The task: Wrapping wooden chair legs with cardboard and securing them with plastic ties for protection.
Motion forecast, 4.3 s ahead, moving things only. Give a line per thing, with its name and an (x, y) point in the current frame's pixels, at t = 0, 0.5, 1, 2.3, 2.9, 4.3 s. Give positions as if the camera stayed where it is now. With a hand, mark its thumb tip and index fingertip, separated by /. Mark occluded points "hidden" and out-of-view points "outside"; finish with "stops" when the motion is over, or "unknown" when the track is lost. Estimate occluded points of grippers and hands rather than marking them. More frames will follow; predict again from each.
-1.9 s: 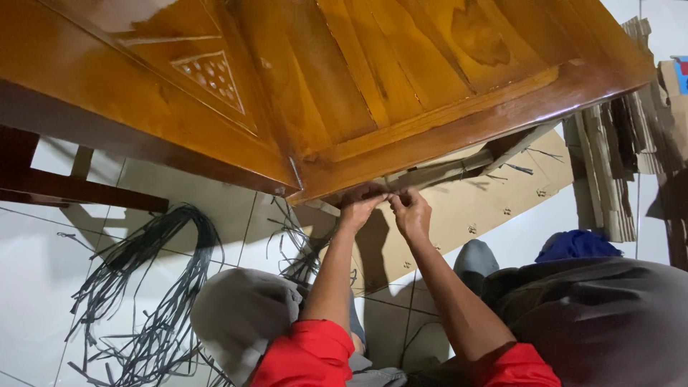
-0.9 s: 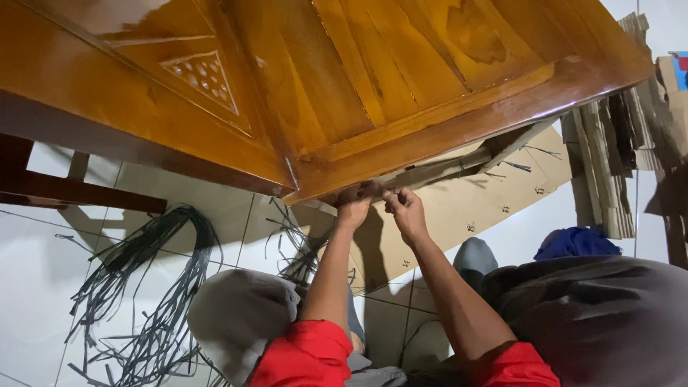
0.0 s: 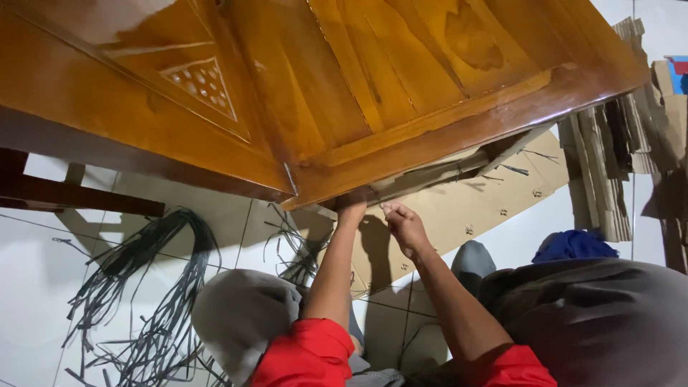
left hand: (370, 192)/(364, 195) (365, 199)/(365, 206) (375, 196)/(380, 195) (372, 195)/(383, 189) (379, 198)/(370, 208) (371, 187)/(368, 183)

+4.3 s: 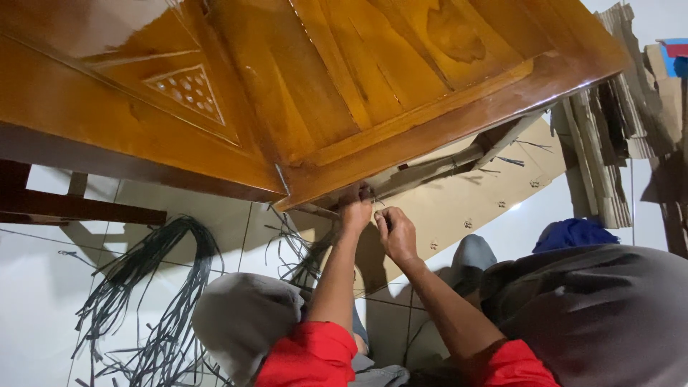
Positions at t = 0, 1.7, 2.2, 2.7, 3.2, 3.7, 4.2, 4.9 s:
black plastic tie: (375, 202) (379, 183) stops
black plastic tie: hidden (309, 256) (318, 251) (331, 264) (329, 261) (331, 258) stops
left hand: (370, 190)/(368, 186) (299, 273)/(302, 268) (308, 267)/(312, 266) (316, 255)/(315, 251) (319, 253)/(316, 245) (342, 261)/(337, 258) (342, 260)/(338, 259) (297, 241)/(301, 243)
right hand: (378, 216)/(380, 219) (336, 278)/(333, 266) (333, 255)/(335, 252) (365, 273)/(367, 274) (369, 265)/(375, 260) (330, 264)/(332, 263) (338, 257)/(339, 255) (356, 247)/(355, 248)

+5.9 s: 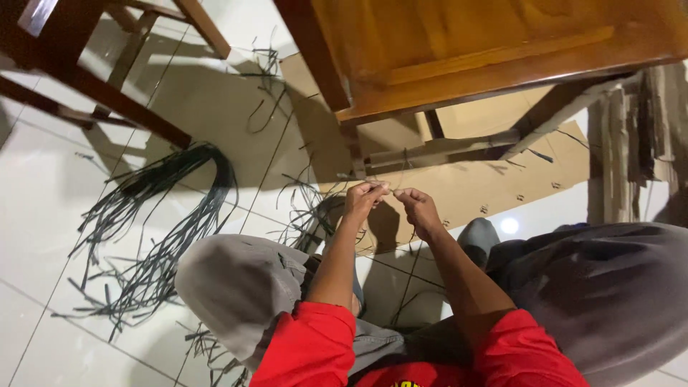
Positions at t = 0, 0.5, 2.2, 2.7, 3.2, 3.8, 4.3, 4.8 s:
black plastic tie: (389, 190) (449, 171) (466, 137) (479, 120) (463, 134) (462, 143) (456, 146) (464, 121)
left hand: (389, 187)/(385, 190) (451, 167)/(445, 170) (426, 135)/(425, 123) (436, 124)/(444, 123) (429, 137)/(434, 134) (423, 141)/(437, 121) (445, 153)/(438, 143) (460, 109)/(451, 116)
right hand: (397, 195)/(398, 199) (453, 183)/(452, 184) (477, 127)/(473, 128) (490, 96)/(487, 106) (479, 108)/(478, 108) (476, 132)/(479, 124) (464, 129)/(463, 127) (470, 123)/(466, 132)

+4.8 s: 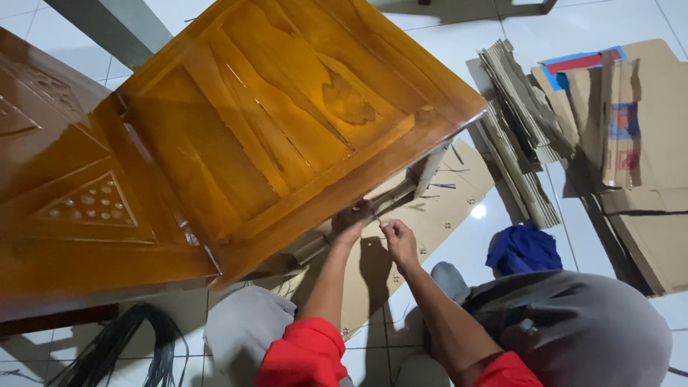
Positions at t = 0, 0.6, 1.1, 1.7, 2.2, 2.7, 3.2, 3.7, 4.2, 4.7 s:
left hand: (368, 205)/(363, 211) (371, 210)/(370, 208) (375, 212)/(374, 218) (381, 215)/(381, 213) (378, 216)/(378, 210) (379, 223)/(379, 219) (377, 219)/(376, 212) (375, 221)/(375, 212) (382, 227)/(381, 220) (366, 217)/(361, 221)
right hand: (381, 224)/(381, 231) (381, 227)/(384, 228) (385, 211)/(387, 213) (378, 218)/(381, 213) (382, 223)/(381, 221) (382, 224)/(381, 220) (382, 219)/(384, 219) (376, 225)/(377, 223) (385, 222)/(384, 227) (387, 225)/(387, 229)

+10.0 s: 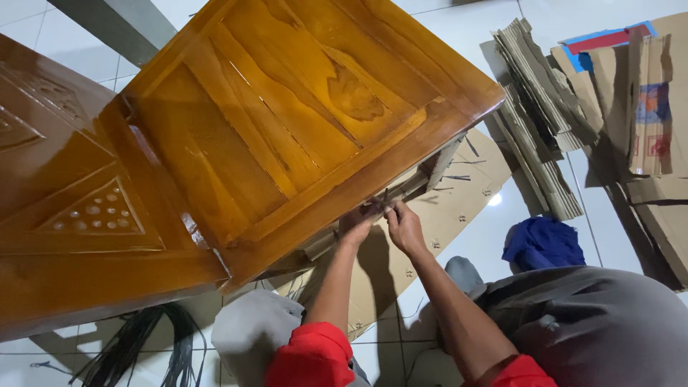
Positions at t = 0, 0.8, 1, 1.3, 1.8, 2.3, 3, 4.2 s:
varnished wooden chair: (288, 134) (288, 134) (288, 134) (288, 134) (288, 134) (288, 134) (288, 134) (288, 113)
black plastic tie: (387, 201) (385, 208) (384, 207) (382, 207) (376, 205) (376, 264) stops
left hand: (377, 207)/(373, 208) (372, 208)/(368, 211) (370, 210)/(368, 211) (372, 199)/(368, 201) (362, 194)/(366, 188) (355, 219)/(360, 211) (283, 331)/(287, 322) (288, 268)/(263, 236)
right hand: (387, 209)/(387, 216) (389, 210)/(388, 214) (392, 213)/(390, 216) (390, 218)/(388, 224) (381, 245)/(386, 248) (382, 247)/(386, 250) (396, 218)/(424, 192) (376, 156)/(412, 117)

